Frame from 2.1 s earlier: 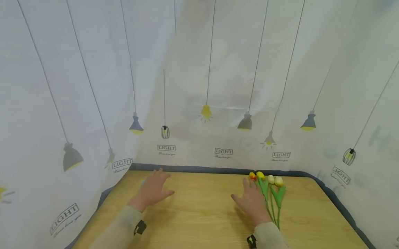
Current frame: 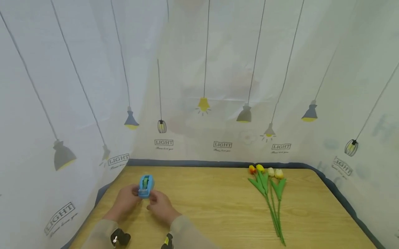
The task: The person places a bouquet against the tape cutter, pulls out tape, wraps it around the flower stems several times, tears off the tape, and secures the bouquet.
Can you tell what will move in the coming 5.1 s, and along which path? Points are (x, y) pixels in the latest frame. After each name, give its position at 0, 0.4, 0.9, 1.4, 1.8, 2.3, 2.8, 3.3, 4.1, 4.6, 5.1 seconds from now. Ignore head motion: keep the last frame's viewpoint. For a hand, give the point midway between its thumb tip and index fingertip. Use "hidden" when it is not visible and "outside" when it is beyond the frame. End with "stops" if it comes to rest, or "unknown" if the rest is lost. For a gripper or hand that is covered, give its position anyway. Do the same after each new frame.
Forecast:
blue tape dispenser: (146, 186) (146, 186) (148, 186) (147, 187) (148, 188) (148, 189) (150, 190) (153, 190) (161, 189) (167, 189) (176, 189)
left hand: (146, 189) (146, 189) (147, 189) (146, 190) (146, 190) (147, 190) (149, 190) (152, 191) (161, 190) (167, 190) (175, 191)
right hand: (150, 194) (152, 193) (153, 192) (154, 191) (153, 190) (153, 188) (153, 188) (157, 188) (164, 189) (171, 188) (180, 188)

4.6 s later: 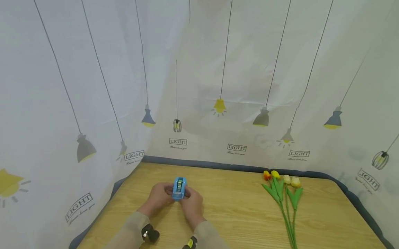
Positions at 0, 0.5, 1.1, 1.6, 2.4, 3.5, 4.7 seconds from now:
blue tape dispenser: (179, 188) (187, 189) (193, 189) (197, 188) (214, 189) (228, 189) (232, 188)
left hand: (179, 189) (186, 190) (191, 190) (196, 190) (213, 190) (228, 190) (230, 190)
right hand: (182, 188) (192, 189) (196, 189) (200, 189) (216, 190) (230, 190) (235, 189)

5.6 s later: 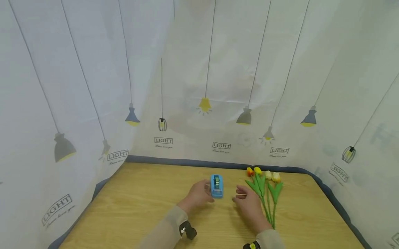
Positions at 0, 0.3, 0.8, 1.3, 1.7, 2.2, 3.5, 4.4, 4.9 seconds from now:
bouquet of tulips: (266, 192) (266, 192) (266, 192) (268, 195) (264, 194) (257, 195) (250, 190) (239, 185) (226, 185)
left hand: (213, 188) (218, 183) (246, 190) (260, 190) (264, 196) (259, 197) (257, 192) (251, 192) (239, 194)
right hand: (235, 188) (255, 189) (270, 201) (268, 210) (266, 212) (262, 213) (260, 208) (257, 201) (245, 200)

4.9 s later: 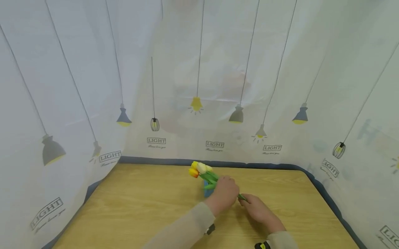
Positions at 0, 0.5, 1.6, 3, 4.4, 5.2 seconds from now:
bouquet of tulips: (219, 184) (199, 196) (186, 203) stops
left hand: (232, 192) (214, 199) (200, 201) (203, 180) stops
right hand: (238, 198) (223, 204) (213, 203) (216, 192) (210, 190) (210, 187)

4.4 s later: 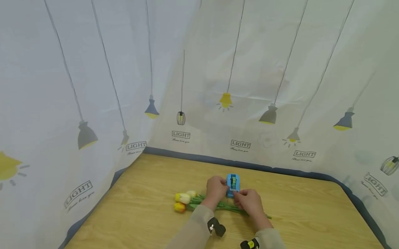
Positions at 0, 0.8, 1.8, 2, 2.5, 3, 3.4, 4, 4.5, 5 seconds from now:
right hand: (233, 191) (233, 189) (233, 190) (233, 191) (234, 195) (233, 198) (233, 200) (232, 200) (229, 206) (231, 209)

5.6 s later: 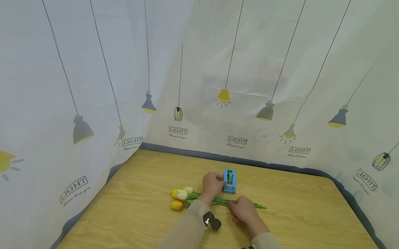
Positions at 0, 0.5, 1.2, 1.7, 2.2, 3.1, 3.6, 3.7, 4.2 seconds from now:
bouquet of tulips: (204, 199) (204, 199) (204, 199) (204, 199) (203, 198) (206, 191) (207, 186) (208, 185) (208, 182)
left hand: (225, 177) (225, 177) (224, 177) (225, 177) (221, 172) (230, 199) (231, 202) (230, 197) (225, 177)
right hand: (230, 205) (232, 207) (237, 201) (239, 204) (233, 201) (237, 197) (238, 194) (237, 193) (235, 192)

